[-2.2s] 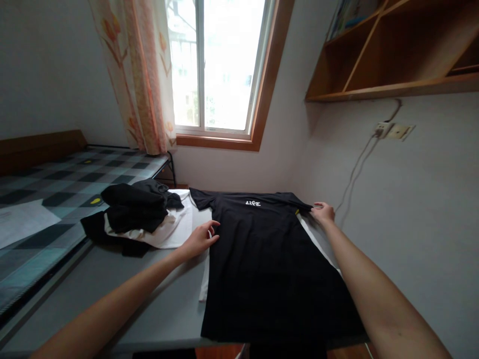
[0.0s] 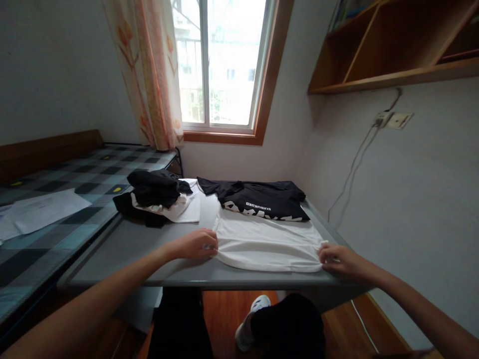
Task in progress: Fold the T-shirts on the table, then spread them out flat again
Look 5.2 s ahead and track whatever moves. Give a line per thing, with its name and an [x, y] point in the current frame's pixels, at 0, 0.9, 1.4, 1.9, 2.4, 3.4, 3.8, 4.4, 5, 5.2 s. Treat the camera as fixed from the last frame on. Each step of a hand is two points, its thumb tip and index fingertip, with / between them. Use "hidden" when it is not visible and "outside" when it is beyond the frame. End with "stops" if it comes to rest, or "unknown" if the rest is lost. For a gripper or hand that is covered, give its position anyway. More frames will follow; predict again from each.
black T-shirt with small white logo: [260, 201] [262, 200] [263, 199] [265, 194] [263, 223] [264, 233] [256, 227] [249, 210] stops
white T-shirt: [268, 244] [305, 210] stops
left hand: [218, 255]/[217, 257] [228, 191]/[226, 187] [234, 196]/[236, 190] [228, 183]/[229, 182] [204, 262]/[222, 247] [216, 243]/[218, 242] [223, 202]/[223, 193] [215, 192]/[214, 189] [219, 197]/[220, 190] [219, 198]/[218, 190]
right hand: [323, 267]/[325, 268] [295, 205]/[294, 202] [292, 200]/[294, 196] [311, 194]/[311, 195] [329, 271]/[326, 273] [342, 277]/[360, 290] [280, 208]/[279, 211] [261, 197]/[266, 192] stops

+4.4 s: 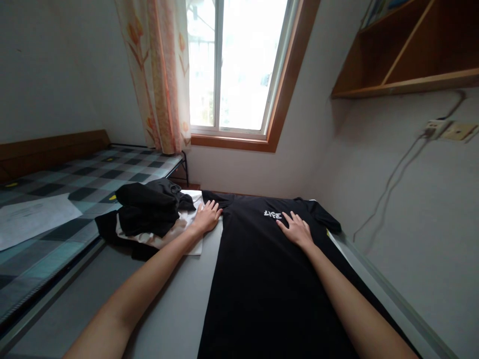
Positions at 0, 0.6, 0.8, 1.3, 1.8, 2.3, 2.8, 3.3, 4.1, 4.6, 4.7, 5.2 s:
black Nike T-shirt: [150, 206] [150, 206] [150, 206] [150, 206] [150, 206] [146, 200] [202, 163] [258, 210] [260, 234] [259, 232] [259, 230] [258, 239]
left hand: [222, 210]/[220, 205] [227, 218]/[227, 208] [226, 219]/[226, 209] [226, 219]/[225, 209] [226, 219]/[225, 209] [180, 206]/[180, 199] [199, 133]/[199, 133] [238, 177]/[232, 164] [257, 208]/[255, 212] [253, 206]/[255, 203] [255, 200]/[256, 193] [242, 197]/[240, 196]
right hand: [278, 220]/[284, 213] [280, 222]/[284, 215] [282, 223]/[285, 216] [303, 223]/[313, 221] [271, 221]/[274, 214] [272, 224]/[275, 217] [272, 223]/[274, 217] [284, 214]/[274, 207] [269, 217]/[263, 212] [277, 211]/[272, 211] [279, 211]/[280, 205] [275, 215]/[275, 213]

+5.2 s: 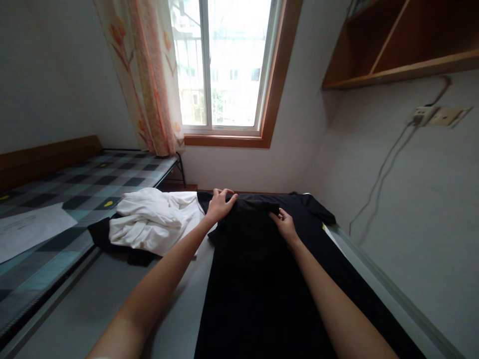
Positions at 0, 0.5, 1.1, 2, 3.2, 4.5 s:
black Nike T-shirt: [251, 237] [252, 233] [252, 238] [242, 226] [253, 232] [283, 245]
left hand: [236, 196]/[234, 195] [244, 205]/[245, 203] [234, 211]/[250, 203] [237, 202]/[242, 196] [248, 246]/[238, 235] [223, 192]/[222, 193]
right hand: [268, 212]/[269, 210] [274, 208]/[276, 210] [278, 207]/[280, 213] [247, 252]/[236, 248] [259, 225]/[265, 223] [326, 205]/[322, 202]

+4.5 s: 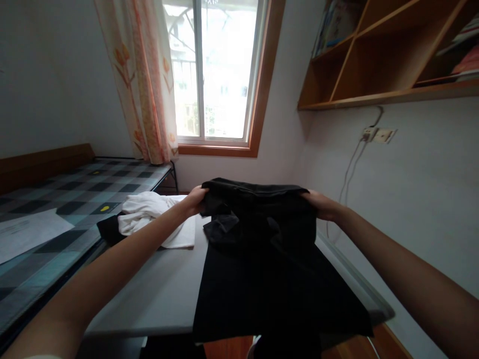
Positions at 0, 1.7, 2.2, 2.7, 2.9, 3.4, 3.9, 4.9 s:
black Nike T-shirt: [260, 224] [284, 180] [274, 265] [265, 268] [262, 264] [258, 240] [257, 248] [265, 249]
right hand: [292, 197]/[290, 196] [412, 104]/[376, 109] unknown

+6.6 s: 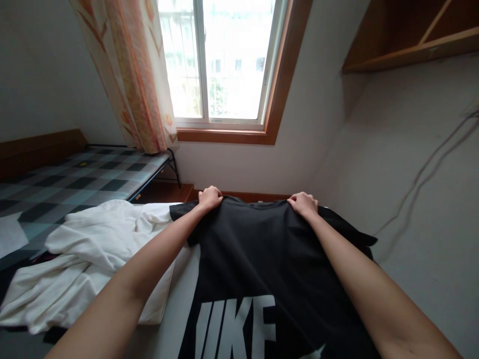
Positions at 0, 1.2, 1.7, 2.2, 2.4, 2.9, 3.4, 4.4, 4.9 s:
black Nike T-shirt: [273, 294] [286, 304] [291, 316] [292, 326] [293, 336] outside outside outside outside
left hand: [222, 197]/[221, 199] [241, 216]/[238, 208] [237, 254]/[242, 245] [222, 277]/[229, 262] [215, 290]/[222, 279] outside [178, 338]/[193, 327] outside outside
right hand: [288, 199]/[288, 202] [373, 218]/[387, 220] [372, 254]/[382, 264] [379, 256]/[381, 258] [378, 261]/[378, 261] [376, 328]/[417, 356] [458, 347]/[426, 348] outside unknown

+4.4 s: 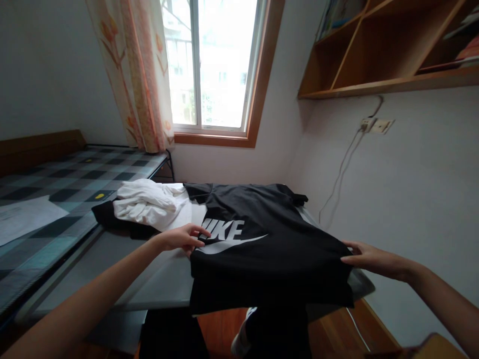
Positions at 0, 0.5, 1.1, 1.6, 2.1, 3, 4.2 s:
black Nike T-shirt: [262, 237] [262, 244] [259, 245] [259, 244] [258, 242] [252, 243] [252, 243]
white T-shirt: [148, 201] [148, 201] [148, 201] [148, 201] [148, 201] [145, 202] [203, 203]
left hand: [206, 245]/[212, 236] [198, 261]/[214, 241] [213, 266]/[222, 231] [206, 228]/[208, 223] [216, 222]/[218, 214] [183, 203]/[180, 191] [205, 206]/[203, 191]
right hand: [342, 258]/[333, 252] [370, 296]/[360, 281] [315, 240]/[320, 245] [288, 214]/[287, 213] [293, 200]/[299, 206] [260, 204]/[264, 200] [230, 208]/[228, 207]

